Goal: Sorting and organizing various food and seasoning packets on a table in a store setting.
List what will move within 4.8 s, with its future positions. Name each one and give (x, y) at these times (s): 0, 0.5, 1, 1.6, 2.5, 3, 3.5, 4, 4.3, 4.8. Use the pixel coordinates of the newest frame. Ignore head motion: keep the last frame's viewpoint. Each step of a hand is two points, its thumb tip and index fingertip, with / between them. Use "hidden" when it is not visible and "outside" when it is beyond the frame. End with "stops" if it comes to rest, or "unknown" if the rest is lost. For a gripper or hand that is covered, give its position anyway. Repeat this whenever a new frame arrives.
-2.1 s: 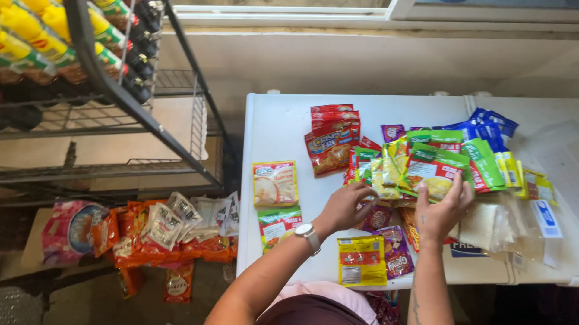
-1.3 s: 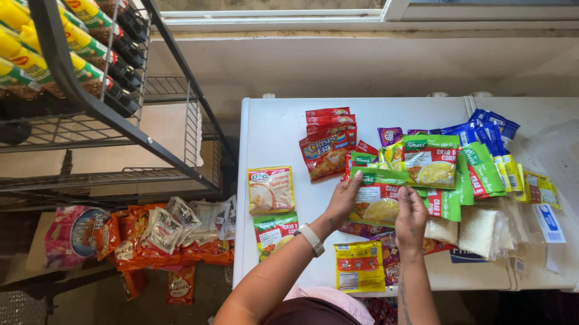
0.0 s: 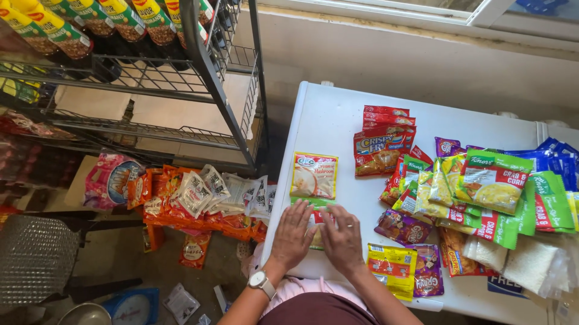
green Knorr crab and corn soup packet: (493, 181) (493, 181) (493, 181) (493, 181) (499, 189) (482, 184) (422, 205) (373, 220) (341, 221) (317, 224)
left hand: (315, 228)/(310, 204) (319, 230)/(312, 204) (314, 231)/(313, 205) (319, 231)/(318, 206) (458, 206)/(453, 186) (475, 201)/(468, 195) (408, 183)/(411, 188) (360, 199)/(346, 195) (324, 203)/(319, 193) (294, 210)/(290, 202)
right hand: (321, 227)/(323, 207) (313, 239)/(317, 211) (313, 240)/(321, 210) (319, 241)/(334, 209) (492, 209)/(524, 195) (480, 211)/(492, 195) (430, 214)/(427, 206) (383, 207)/(373, 205) (357, 203)/(347, 209) (324, 237)/(337, 207)

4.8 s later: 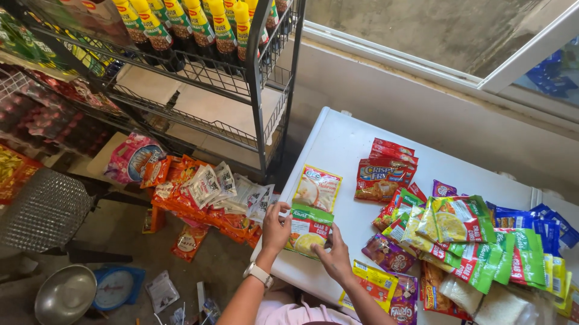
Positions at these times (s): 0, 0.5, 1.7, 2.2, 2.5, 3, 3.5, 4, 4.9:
green Knorr crab and corn soup packet: (461, 219) (461, 219) (461, 219) (459, 226) (442, 228) (412, 242) (368, 229) (310, 234) (310, 231)
left hand: (290, 215)/(289, 207) (309, 230)/(314, 214) (384, 239)/(396, 226) (457, 222)/(451, 193) (456, 212)/(444, 217) (396, 208)/(402, 227) (365, 216)/(354, 209) (308, 233)/(303, 215) (308, 231)/(311, 214)
right hand: (313, 245)/(330, 221) (307, 251)/(319, 218) (391, 237)/(421, 217) (449, 245)/(483, 235) (460, 243)/(470, 234) (419, 247)/(440, 225) (371, 251)/(389, 216) (313, 253)/(327, 221) (304, 251)/(313, 224)

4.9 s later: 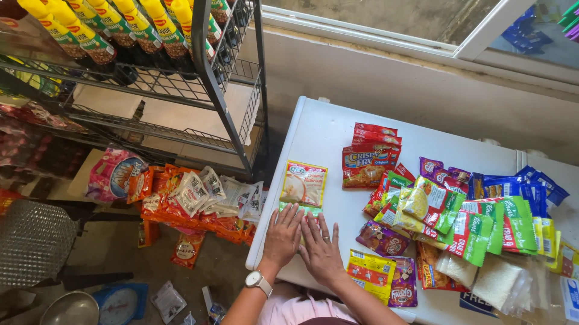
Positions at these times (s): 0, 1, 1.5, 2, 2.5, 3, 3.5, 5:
green Knorr crab and corn soup packet: (432, 204) (432, 204) (441, 204) (419, 209) (377, 211) (373, 223) (358, 223) (299, 225)
left hand: (300, 226)/(301, 209) (439, 309)/(422, 273) unknown
right hand: (299, 247)/(304, 219) (323, 242)/(343, 211) (396, 220)/(413, 202) (412, 230)/(412, 222) (394, 237)/(403, 218) (383, 229)/(378, 221) (366, 229)/(358, 228) (303, 246)/(300, 220)

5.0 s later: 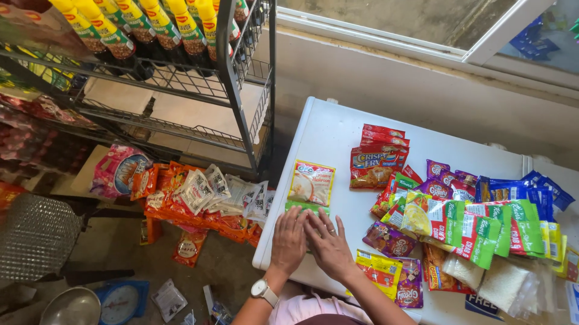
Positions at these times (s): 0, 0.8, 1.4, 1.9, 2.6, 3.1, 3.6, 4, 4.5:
green Knorr crab and corn soup packet: (432, 219) (432, 219) (436, 218) (422, 229) (386, 233) (386, 233) (371, 230) (336, 221) (309, 225)
left hand: (305, 228)/(301, 208) (307, 227)/(310, 206) (378, 226)/(386, 213) (393, 218)/(385, 200) (381, 231)/(380, 234) (380, 234)/(377, 225) (364, 221)/(365, 217) (325, 223)/(310, 196) (291, 229)/(292, 216)
right hand: (309, 244)/(307, 218) (310, 242)/(322, 211) (403, 237)/(419, 224) (424, 243)/(417, 240) (400, 241)/(395, 234) (396, 242)/(394, 229) (383, 233)/(377, 224) (344, 238)/(347, 216) (313, 237)/(331, 210)

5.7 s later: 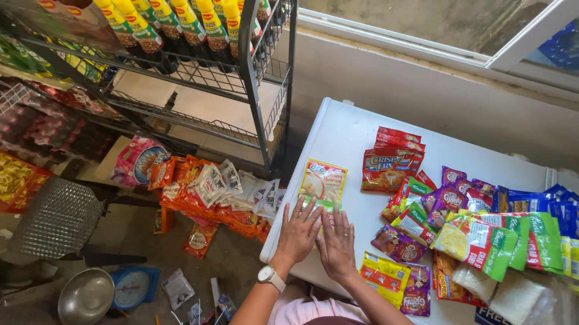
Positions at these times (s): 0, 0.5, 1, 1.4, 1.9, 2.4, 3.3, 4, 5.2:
green Knorr crab and corn soup packet: (318, 222) (316, 222) (357, 232) (361, 218) (366, 204) (369, 205) stops
green Knorr crab and corn soup packet: (475, 245) (475, 245) (475, 245) (475, 245) (475, 245) (475, 245) (475, 245) (474, 241) (341, 262)
left hand: (319, 222)/(322, 205) (313, 225)/(287, 205) (350, 232)/(332, 211) (357, 216)/(345, 201) (362, 202)/(351, 191) (316, 187)/(302, 171) (324, 188)/(310, 168) (439, 266)/(441, 254) (334, 266)/(327, 248)
right hand: (317, 236)/(325, 210) (319, 237)/(335, 212) (356, 247)/(378, 227) (362, 231)/(382, 211) (367, 216)/(385, 196) (369, 227)/(393, 206) (366, 235)/(395, 212) (462, 266)/(470, 254) (350, 269)/(354, 240)

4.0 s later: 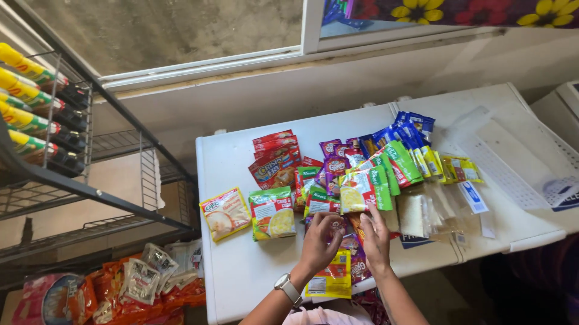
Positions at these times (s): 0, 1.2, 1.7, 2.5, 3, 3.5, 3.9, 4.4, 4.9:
green Knorr crab and corn soup packet: (365, 191) (275, 277) (230, 265) (232, 254) (235, 210) (235, 200) (232, 200) stops
yellow UFC cream of mushroom packets: (226, 214) (226, 214) (226, 214) (227, 195) (233, 154) (233, 149) stops
left hand: (342, 231)/(340, 220) (272, 285)/(262, 271) (247, 278)/(220, 259) (243, 234)/(243, 215) (245, 194)/(243, 173) (233, 192)/(234, 177) (238, 206)/(238, 187) (259, 195)/(258, 185) (365, 197)/(365, 181)
right hand: (365, 217)/(367, 203) (280, 280)/(276, 251) (267, 291)/(254, 269) (260, 280)/(246, 257) (241, 249)/(238, 225) (241, 240)/(238, 215) (240, 251)/(238, 222) (270, 233)/(268, 214) (386, 203)/(409, 190)

